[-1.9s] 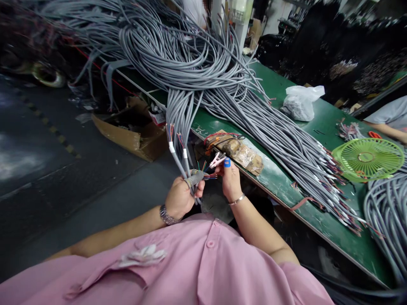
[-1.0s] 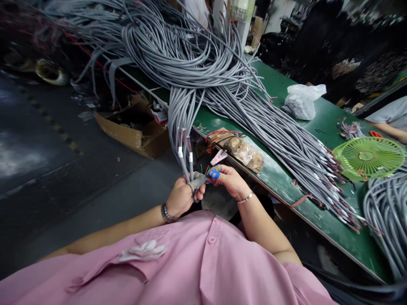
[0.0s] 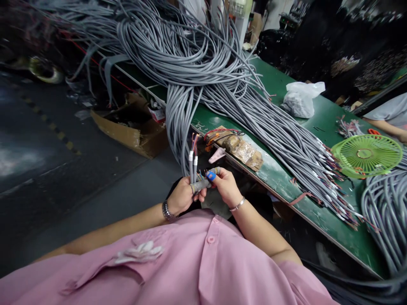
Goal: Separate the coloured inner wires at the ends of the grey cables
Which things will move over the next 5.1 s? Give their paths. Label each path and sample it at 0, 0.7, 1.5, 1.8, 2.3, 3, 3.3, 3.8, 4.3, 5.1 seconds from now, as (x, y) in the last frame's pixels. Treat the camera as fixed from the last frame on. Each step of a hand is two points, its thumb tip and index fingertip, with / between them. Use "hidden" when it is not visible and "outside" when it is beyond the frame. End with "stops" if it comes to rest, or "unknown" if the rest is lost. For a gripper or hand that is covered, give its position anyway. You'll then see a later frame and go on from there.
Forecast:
grey cable ends with coloured wires: (193, 173) (186, 172) (191, 174) (185, 172) (184, 172) (190, 159) (194, 159) (192, 161) (190, 162) (184, 168)
left hand: (207, 182)/(205, 189) (202, 179)/(200, 185) (205, 183)/(202, 189) (201, 178)/(199, 185) (200, 177)/(199, 183) (203, 170)/(203, 175) (206, 170)/(204, 175) (205, 171)/(204, 176) (204, 169)/(202, 173) (199, 171)/(198, 173)
right hand: (207, 174)/(210, 176) (205, 174)/(206, 173) (203, 175)/(204, 177) (211, 169)/(208, 172) (206, 176)/(209, 178) (224, 152)/(213, 157) (225, 150)/(216, 154) (232, 150)/(216, 158) (223, 151)/(217, 157) (221, 152)/(216, 157)

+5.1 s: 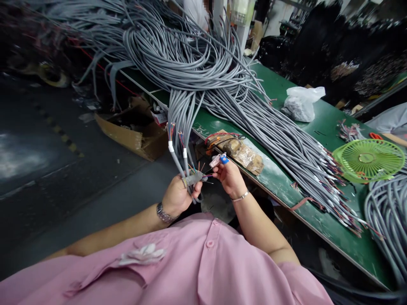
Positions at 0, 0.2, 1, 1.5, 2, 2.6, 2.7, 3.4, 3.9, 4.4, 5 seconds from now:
grey cable ends with coloured wires: (185, 172) (184, 169) (187, 173) (193, 176) (193, 178) (191, 178) (188, 177) (185, 175) (181, 175) (191, 167) (195, 167)
left hand: (200, 175)/(199, 177) (200, 171)/(199, 174) (202, 179)/(201, 183) (208, 185)/(206, 189) (207, 187)/(204, 194) (205, 186)/(202, 192) (204, 184)/(201, 192) (201, 181)/(199, 187) (197, 177)/(198, 180) (207, 175)/(207, 176) (208, 173)/(209, 177)
right hand: (222, 156)/(217, 161) (225, 155)/(216, 159) (217, 168)/(214, 175) (211, 175)/(210, 177) (203, 176)/(206, 179) (200, 179)/(206, 180) (202, 179)/(206, 180) (202, 175)/(204, 177) (209, 172)/(212, 176) (227, 156)/(215, 161) (227, 154)/(216, 156)

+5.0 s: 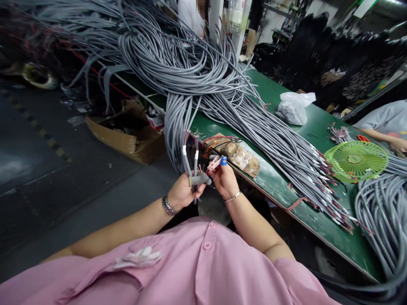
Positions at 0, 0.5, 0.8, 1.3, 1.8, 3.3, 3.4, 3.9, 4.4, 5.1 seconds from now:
grey cable ends with coloured wires: (192, 170) (188, 175) (188, 172) (189, 172) (184, 177) (184, 172) (184, 172) (179, 175) (180, 169) (183, 175)
left hand: (205, 176)/(206, 180) (202, 181)/(204, 184) (203, 176)/(204, 178) (204, 177)/(205, 178) (201, 180)/(201, 182) (200, 173)/(200, 174) (201, 173)/(200, 175) (196, 176)/(196, 176) (200, 166)/(197, 164) (202, 175)/(199, 172)

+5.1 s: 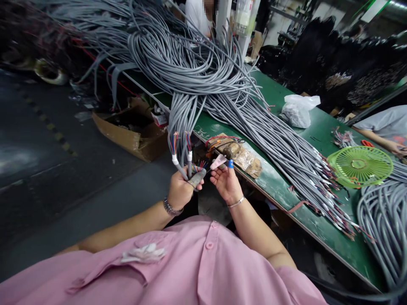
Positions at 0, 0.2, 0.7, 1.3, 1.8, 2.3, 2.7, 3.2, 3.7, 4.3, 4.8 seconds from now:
grey cable ends with coloured wires: (186, 173) (182, 176) (182, 185) (216, 205) (203, 208) (178, 197) (120, 209) (77, 214) (173, 204) (194, 216) (183, 194)
grey cable with coloured wires: hidden hidden hidden hidden hidden (205, 223) (219, 214) (217, 212) (214, 213) (209, 207) (209, 198)
left hand: (204, 174)/(202, 171) (199, 175)/(200, 175) (194, 177)/(203, 179) (227, 217)/(227, 219) (216, 218)/(219, 227) (197, 197)/(204, 192) (150, 198)/(158, 186) (110, 195)/(114, 183) (175, 206)/(190, 208) (206, 222)/(190, 238) (194, 182)/(202, 198)
right hand: (230, 161)/(218, 165) (226, 168)/(218, 172) (223, 186)/(217, 186) (232, 200)/(231, 193) (216, 206)/(215, 198) (213, 209)/(212, 206) (232, 197)/(228, 192) (230, 196)/(226, 191) (223, 201)/(219, 197) (208, 206)/(208, 201) (212, 192)/(211, 191)

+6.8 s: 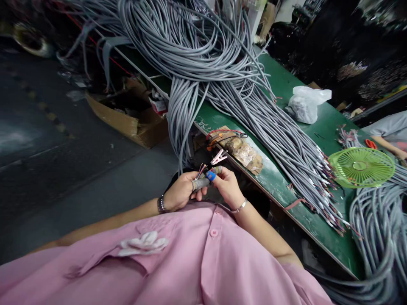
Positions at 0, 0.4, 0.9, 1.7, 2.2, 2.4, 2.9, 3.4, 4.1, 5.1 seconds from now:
grey cable ends with coloured wires: (196, 178) (196, 177) (188, 173) (192, 177) (193, 177) (193, 178) (192, 178) (191, 179) (193, 180) (187, 175)
grey cable with coloured wires: (203, 181) (203, 181) (197, 175) (201, 179) (200, 180) (200, 181) (200, 181) (200, 184) (201, 183) (197, 177)
left hand: (209, 180)/(206, 184) (208, 180)/(206, 182) (200, 173)/(200, 173) (205, 178)/(203, 182) (203, 180)/(202, 183) (205, 182)/(203, 186) (205, 181)/(202, 186) (202, 182)/(202, 186) (204, 183)/(200, 187) (198, 176)/(197, 179)
right hand: (208, 174)/(210, 175) (210, 174)/(211, 176) (206, 179)/(209, 182) (209, 174)/(210, 176) (206, 175)/(208, 175) (203, 177)/(207, 177) (207, 175)/(209, 177) (208, 177)/(209, 177) (208, 178)/(208, 179) (205, 183)/(209, 184)

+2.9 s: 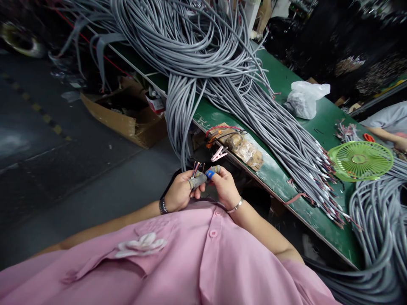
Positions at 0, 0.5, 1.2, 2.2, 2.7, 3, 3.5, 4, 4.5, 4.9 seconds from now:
grey cable ends with coloured wires: (193, 175) (192, 177) (193, 177) (187, 172) (196, 169) stops
grey cable with coloured wires: (201, 178) (201, 181) (201, 180) (198, 175) (206, 173) stops
left hand: (205, 178)/(203, 183) (203, 179)/(202, 183) (204, 180)/(201, 184) (198, 173)/(197, 177) (207, 172)/(207, 174) stops
right hand: (208, 172)/(210, 173) (208, 174)/(210, 174) (208, 174)/(209, 176) (205, 180)/(210, 181) (226, 154)/(219, 159) (229, 150)/(217, 155) (231, 148)/(216, 156) (227, 151)/(219, 156) (228, 148)/(219, 154) (233, 149)/(218, 155)

